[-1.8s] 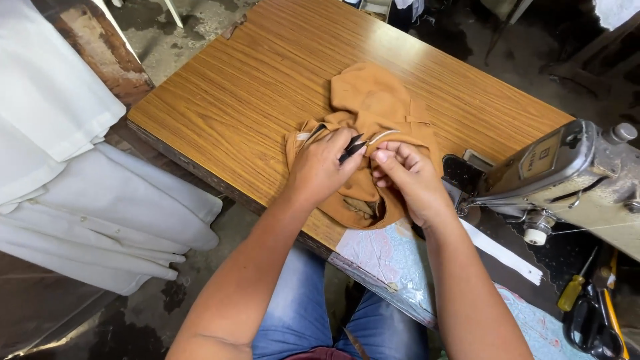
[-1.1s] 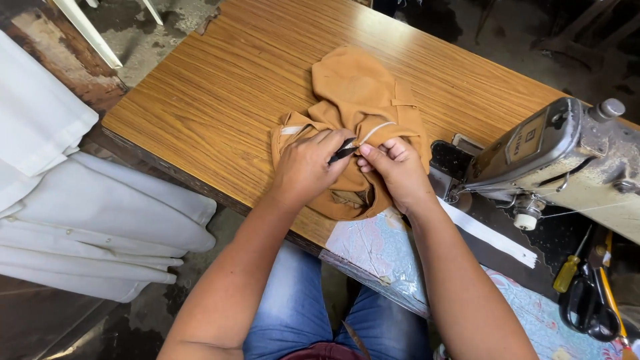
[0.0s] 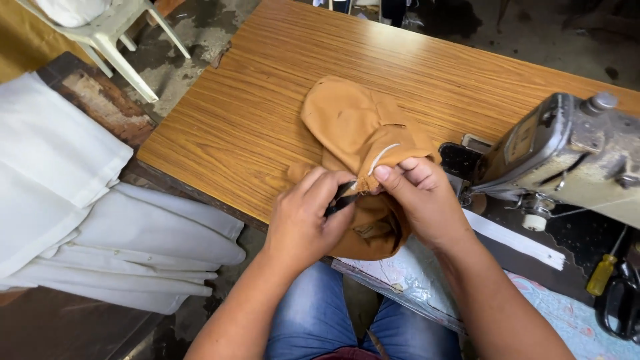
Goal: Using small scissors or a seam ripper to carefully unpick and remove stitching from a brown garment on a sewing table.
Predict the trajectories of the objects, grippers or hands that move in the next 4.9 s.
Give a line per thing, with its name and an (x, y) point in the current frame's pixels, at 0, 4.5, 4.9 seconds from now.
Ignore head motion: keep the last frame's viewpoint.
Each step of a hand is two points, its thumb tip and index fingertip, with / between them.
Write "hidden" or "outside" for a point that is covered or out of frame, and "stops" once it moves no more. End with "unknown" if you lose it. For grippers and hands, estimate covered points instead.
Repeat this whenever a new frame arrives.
brown garment: (365, 158) (332, 173) (332, 173)
left hand: (353, 200)/(352, 180) outside (296, 289)/(291, 259)
right hand: (376, 167)/(373, 171) (616, 351)/outside (514, 305)/(497, 299)

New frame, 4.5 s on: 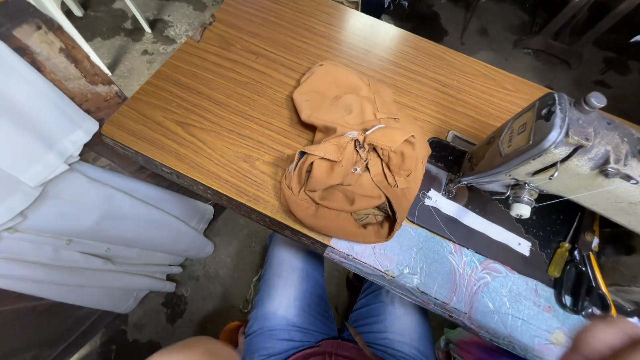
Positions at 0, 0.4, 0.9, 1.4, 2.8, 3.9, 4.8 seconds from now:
brown garment: (354, 155) (354, 155) (366, 138) (373, 134) (381, 142) stops
small black thread snips: hidden hidden (347, 160) (344, 158) (330, 153) (348, 174) (340, 164)
left hand: (279, 358)/outside (315, 276)/(314, 244) (360, 159)/(364, 145) (364, 159)/(363, 150) (364, 155)/(350, 132) (363, 180)/(350, 172) (353, 165)/(356, 164)
right hand: (558, 329)/(572, 338) (496, 290)/(479, 285) (370, 141)/(367, 150) (371, 150)/(369, 156) (376, 154)/(374, 151) (368, 164)/(363, 146) (363, 166)/(358, 162)

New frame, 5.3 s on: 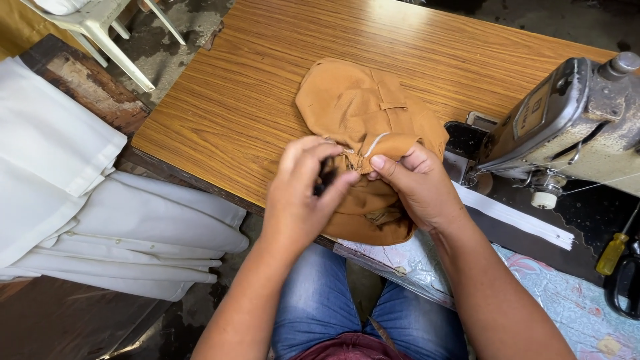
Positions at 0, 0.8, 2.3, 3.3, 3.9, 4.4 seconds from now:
brown garment: (368, 143) (359, 159) (329, 159) (341, 155) (345, 152) (341, 139)
small black thread snips: (324, 177) (319, 172) (236, 138) (306, 191) (337, 142) (346, 165)
left hand: (354, 174)/(342, 148) (336, 177)/(332, 188) (255, 147)/(260, 134) (322, 180)/(327, 161) (357, 141)/(348, 140) (359, 158)/(359, 158)
right hand: (374, 158)/(373, 155) (382, 151)/(373, 160) (371, 171)/(370, 162) (395, 139)/(393, 137) (359, 174)/(366, 176) (386, 148)/(371, 145)

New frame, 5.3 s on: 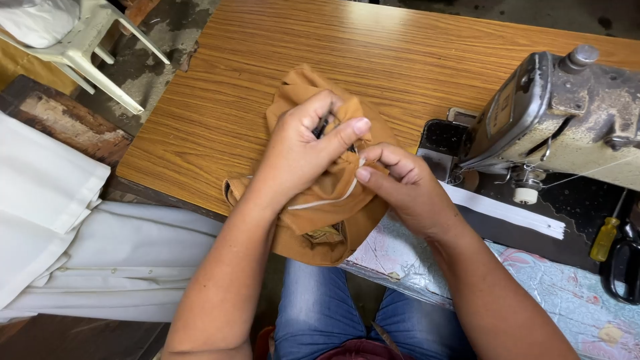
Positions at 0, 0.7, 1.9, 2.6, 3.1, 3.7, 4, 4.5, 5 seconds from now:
brown garment: (328, 178) (305, 158) (310, 156) (305, 150) (321, 177) (328, 185) (327, 178) (318, 179) (320, 167)
small black thread snips: (321, 125) (353, 180) (354, 176) (344, 171) (312, 137) (344, 117) (325, 114) (319, 143) (292, 163)
left hand: (365, 123)/(342, 135) (368, 196)/(355, 154) (362, 187)/(348, 170) (360, 175)/(351, 158) (327, 138)/(328, 137) (349, 133)/(347, 119) (332, 126)/(334, 116) (335, 165)/(337, 146) (316, 154)/(308, 151)
right hand: (360, 172)/(356, 168) (371, 155)/(364, 141) (375, 138)/(369, 134) (368, 155)/(364, 154) (339, 166)/(337, 163) (351, 165)/(356, 162) (352, 162)/(364, 158) (351, 168)/(354, 168) (346, 197)/(338, 204)

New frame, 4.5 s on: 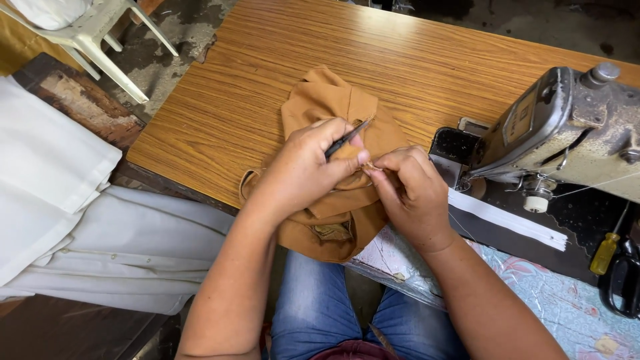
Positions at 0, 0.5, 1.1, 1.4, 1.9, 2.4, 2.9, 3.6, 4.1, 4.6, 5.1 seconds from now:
brown garment: (340, 175) (342, 163) (338, 152) (337, 154) (327, 156) (320, 157) (316, 161) (317, 170) (324, 183) (332, 167) (314, 155)
small black thread snips: (345, 139) (315, 158) (317, 175) (307, 174) (337, 186) (333, 185) (335, 185) (292, 155) (345, 151) (310, 116) (353, 170)
left hand: (359, 162)/(362, 143) (340, 150)/(332, 147) (336, 167)/(336, 162) (343, 186)/(309, 145) (345, 196)/(335, 173) (340, 194)/(334, 175) (339, 195)/(331, 186) (306, 160)/(304, 152) (336, 151)/(342, 139) (327, 112)/(336, 97) (362, 168)/(359, 154)
right hand: (372, 167)/(376, 167) (369, 193)/(358, 201) (367, 169)/(359, 172) (361, 166)/(354, 166) (355, 181)/(353, 186) (352, 180)/(351, 191) (355, 183)/(354, 197) (344, 186)/(340, 187) (355, 175)/(366, 155) (375, 159)/(369, 154) (372, 152)/(364, 154)

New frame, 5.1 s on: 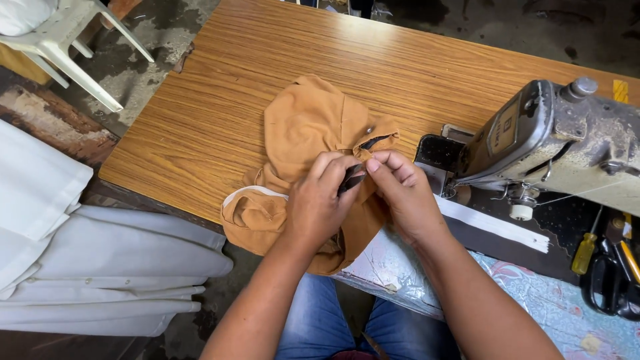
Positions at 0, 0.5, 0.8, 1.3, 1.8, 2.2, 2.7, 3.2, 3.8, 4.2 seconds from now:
brown garment: (310, 165) (306, 162) (310, 154) (318, 158) (317, 154) (316, 157) (316, 157) (324, 159) (333, 160) (317, 156)
small black thread snips: (350, 179) (352, 180) (353, 165) (354, 165) (351, 166) (356, 170) (352, 167) (331, 154) (305, 159) (348, 176)
left hand: (359, 177)/(356, 163) (352, 183)/(360, 165) (349, 174)/(344, 158) (358, 173)/(355, 154) (352, 173)/(346, 162) (359, 174)/(357, 157) (357, 174)/(354, 154) (336, 162)/(334, 146) (320, 153)/(313, 134) (360, 173)/(350, 161)
right hand: (368, 161)/(360, 163) (368, 164)/(362, 163) (364, 161)/(356, 159) (374, 158)/(375, 156) (369, 162)/(369, 159) (373, 156)/(371, 159) (373, 159)/(371, 158) (370, 165)/(373, 159) (375, 160)/(375, 153) (367, 161)/(359, 157)

